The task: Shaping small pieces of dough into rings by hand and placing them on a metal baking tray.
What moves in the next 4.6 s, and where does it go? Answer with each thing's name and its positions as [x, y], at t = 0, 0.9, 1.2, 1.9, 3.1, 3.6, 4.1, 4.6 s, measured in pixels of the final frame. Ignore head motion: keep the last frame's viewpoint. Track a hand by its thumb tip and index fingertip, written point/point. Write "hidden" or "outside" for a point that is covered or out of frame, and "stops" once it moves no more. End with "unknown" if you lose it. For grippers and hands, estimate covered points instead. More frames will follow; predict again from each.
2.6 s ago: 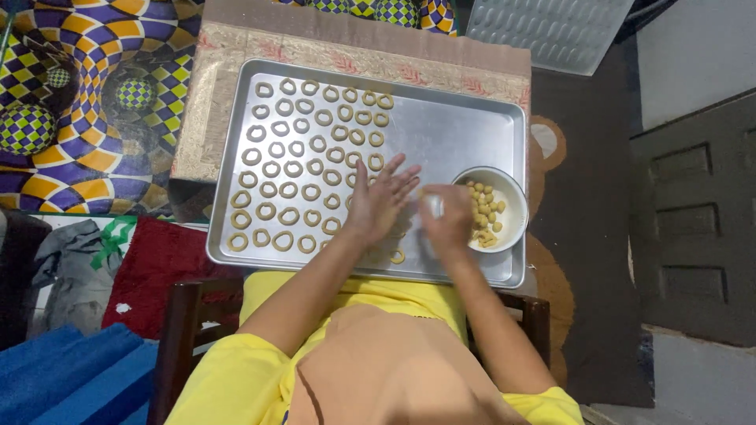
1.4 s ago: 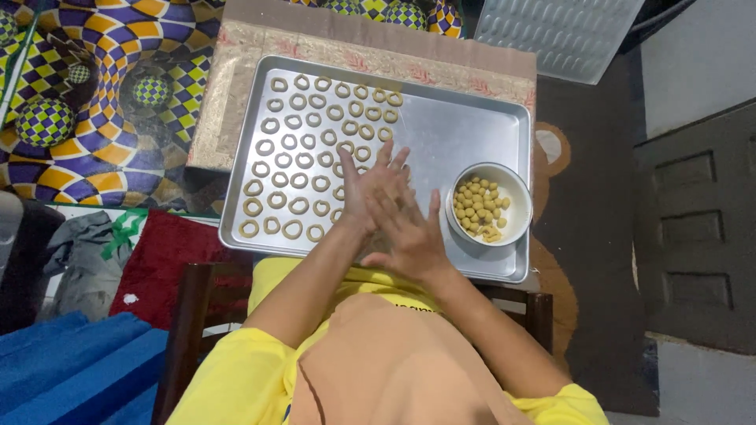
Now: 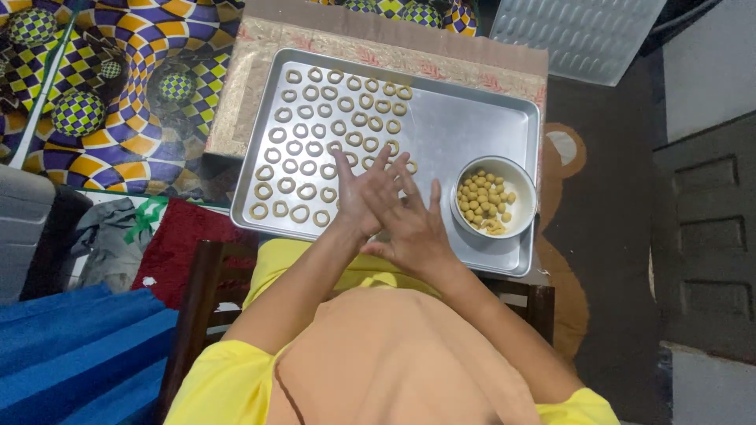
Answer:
right hand: [360, 255]/[364, 190] [365, 239]/[379, 174] [359, 250]/[370, 186] [361, 269]/[360, 198] [363, 262]/[369, 190] [363, 264]/[367, 191] [369, 272]/[362, 202] [378, 205]/[384, 199]

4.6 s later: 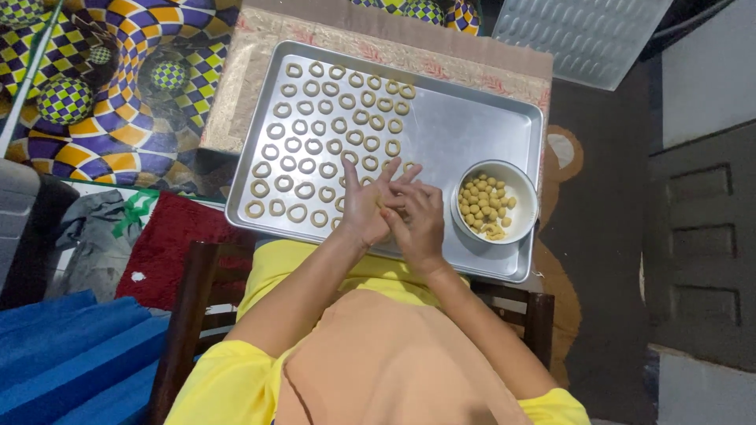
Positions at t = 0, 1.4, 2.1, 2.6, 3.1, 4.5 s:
left hand: [339, 158]/[396, 158] [402, 141]/[401, 142] [404, 143]/[404, 144] [376, 133]/[375, 123] [370, 160]/[373, 152] [339, 154]/[392, 147]
right hand: [380, 209]/[385, 202] [422, 152]/[433, 157] [413, 148]/[412, 147] [501, 204]/[499, 199] [482, 221]/[485, 211] [358, 277]/[367, 208]

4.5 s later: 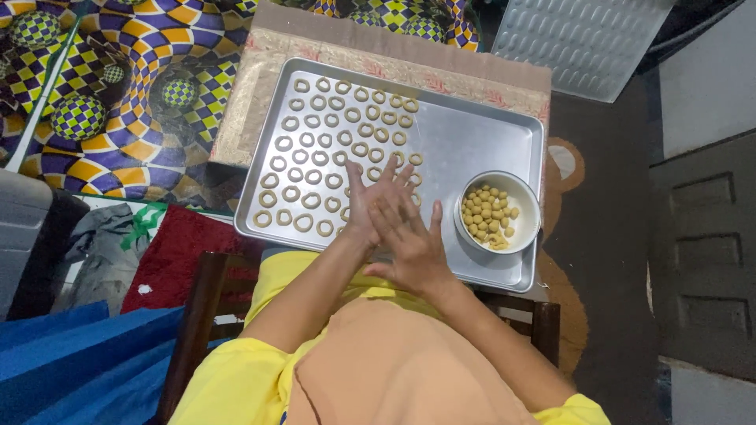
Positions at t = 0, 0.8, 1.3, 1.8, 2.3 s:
left hand: [342, 160]/[394, 153] [343, 160]/[399, 154] [346, 164]/[402, 159] [344, 167]/[406, 162] [353, 164]/[410, 166]
right hand: [362, 278]/[370, 211] [363, 283]/[368, 217] [363, 282]/[367, 214] [376, 256]/[389, 192] [372, 287]/[370, 221]

